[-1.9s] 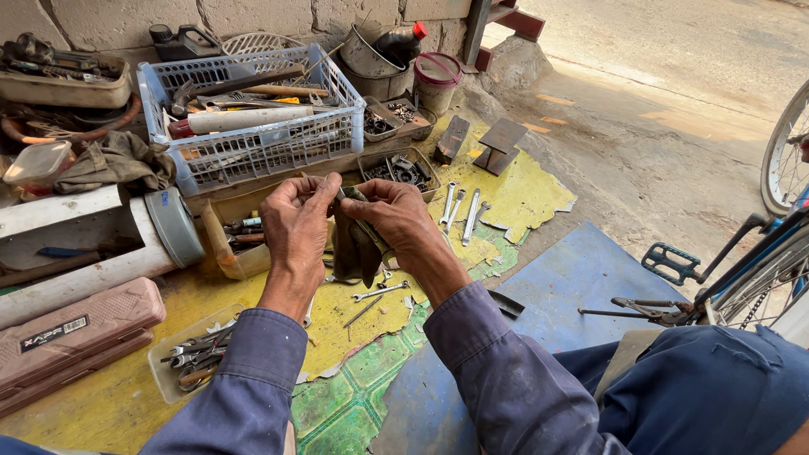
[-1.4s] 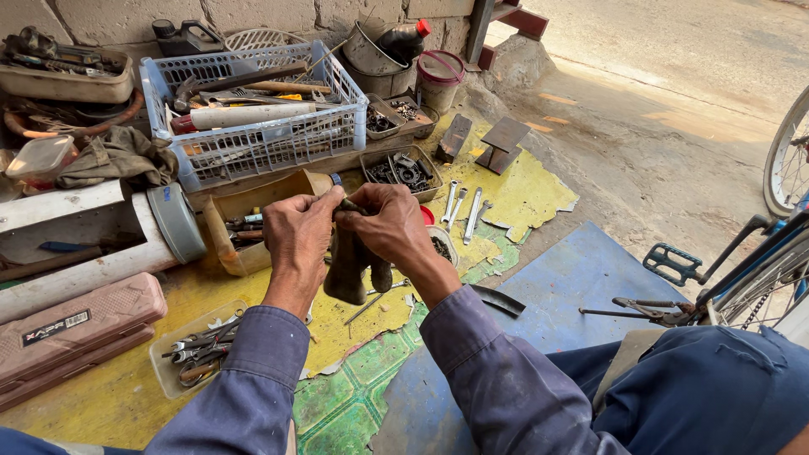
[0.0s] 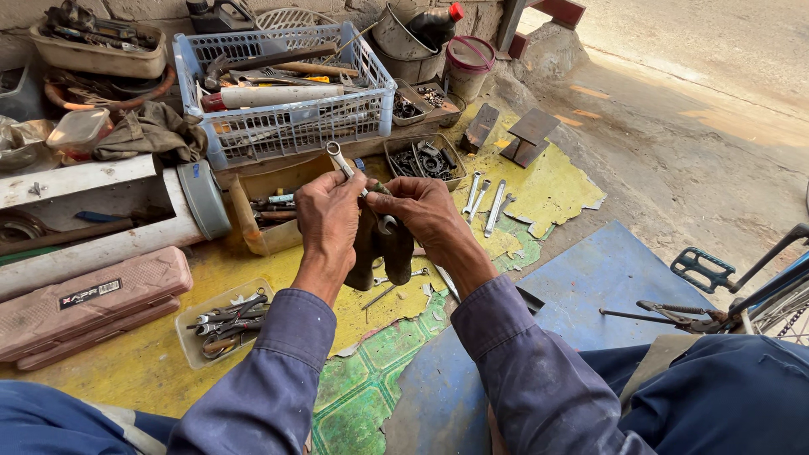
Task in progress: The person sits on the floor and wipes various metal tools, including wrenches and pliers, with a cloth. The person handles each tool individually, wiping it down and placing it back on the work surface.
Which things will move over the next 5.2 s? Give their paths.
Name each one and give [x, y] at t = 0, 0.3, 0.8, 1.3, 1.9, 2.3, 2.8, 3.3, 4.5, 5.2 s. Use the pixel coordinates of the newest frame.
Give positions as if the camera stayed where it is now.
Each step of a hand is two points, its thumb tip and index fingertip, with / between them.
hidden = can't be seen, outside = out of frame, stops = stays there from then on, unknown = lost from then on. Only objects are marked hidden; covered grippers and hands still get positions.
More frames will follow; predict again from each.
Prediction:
dirty dark work glove used as a rag: [379, 246] [377, 244] [370, 258] [377, 273] [378, 268] [382, 264] [388, 254] [397, 253] [421, 165] [436, 181]
shiny combination wrench with ring end: [348, 173] [338, 167] [337, 173] [310, 239] [234, 314] [234, 313] [224, 323] stops
dull grey double open-end wrench: hidden hidden hidden hidden [312, 265] [312, 265] [312, 265] [312, 265] hidden [426, 174]
left hand: [359, 169]/[369, 177] [346, 167]/[356, 171] [344, 175]/[352, 180] [305, 232]/[308, 231] [224, 328]/[239, 332] [220, 326]/[236, 325] [305, 284]/[301, 282] [311, 296]/[301, 285] [412, 188]/[407, 182] [398, 166]/[417, 188]
right hand: [372, 196]/[376, 203] [371, 201]/[367, 200] [363, 212]/[356, 209] [374, 233]/[374, 233] [376, 232]/[376, 232] [381, 232]/[381, 230] [396, 218]/[391, 221] [412, 219]/[406, 224] [442, 123]/[425, 121] [444, 126]/[438, 134]

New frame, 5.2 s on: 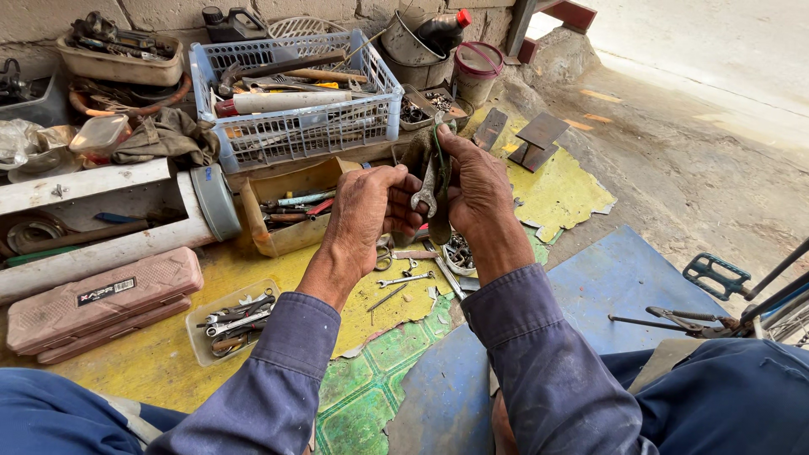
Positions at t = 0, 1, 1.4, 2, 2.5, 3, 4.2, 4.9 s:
dirty dark work glove used as a rag: [439, 183] [411, 182] [432, 172] [381, 214] [372, 242] [395, 211] [422, 216] [412, 198]
dull grey double open-end wrench: [430, 177] [415, 163] [434, 180] [387, 149] [331, 147] [315, 145] [383, 161] [383, 153]
left hand: [400, 168]/[418, 190] [398, 179]/[400, 183] [419, 198]/[420, 204] [364, 159]/[364, 172] [325, 140]/[333, 149] [295, 135]/[306, 142] [377, 177]/[372, 156] [383, 162]/[376, 157]
right hand: [446, 129]/[440, 137] [417, 139]/[413, 142] [453, 131]/[448, 131] [390, 162]/[387, 163] [366, 186]/[365, 189] [418, 143]/[407, 160] [414, 149]/[409, 168] [427, 136]/[409, 146]

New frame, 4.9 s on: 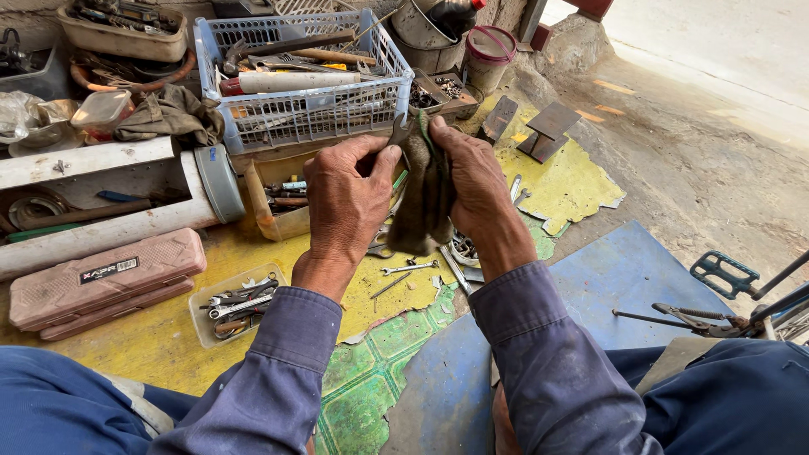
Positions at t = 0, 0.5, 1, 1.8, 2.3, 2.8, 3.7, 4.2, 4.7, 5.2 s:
dirty dark work glove used as a rag: [422, 187] [412, 192] [407, 199] [407, 202] [371, 185] [352, 199] [351, 227] [353, 242] [346, 243] [368, 243]
dull grey double open-end wrench: [393, 139] [392, 142] [391, 145] [391, 152] [355, 140] [330, 152] [325, 154] [300, 153] [315, 152] [325, 153]
left hand: [395, 148]/[388, 143] [397, 150]/[391, 144] [398, 153]/[399, 156] [391, 157]/[401, 166] [333, 131]/[369, 151] [320, 134]/[332, 136] [315, 128]/[325, 126] [279, 123]/[290, 117] [297, 137]/[312, 135] [301, 140]/[319, 135]
right hand: [441, 122]/[422, 133] [434, 128]/[413, 136] [432, 127]/[411, 140] [412, 135]/[405, 147] [382, 163]/[369, 131] [361, 191]/[338, 179] [343, 189]/[339, 196] [364, 175]/[348, 180] [343, 190]/[336, 186] [343, 188]/[349, 189]

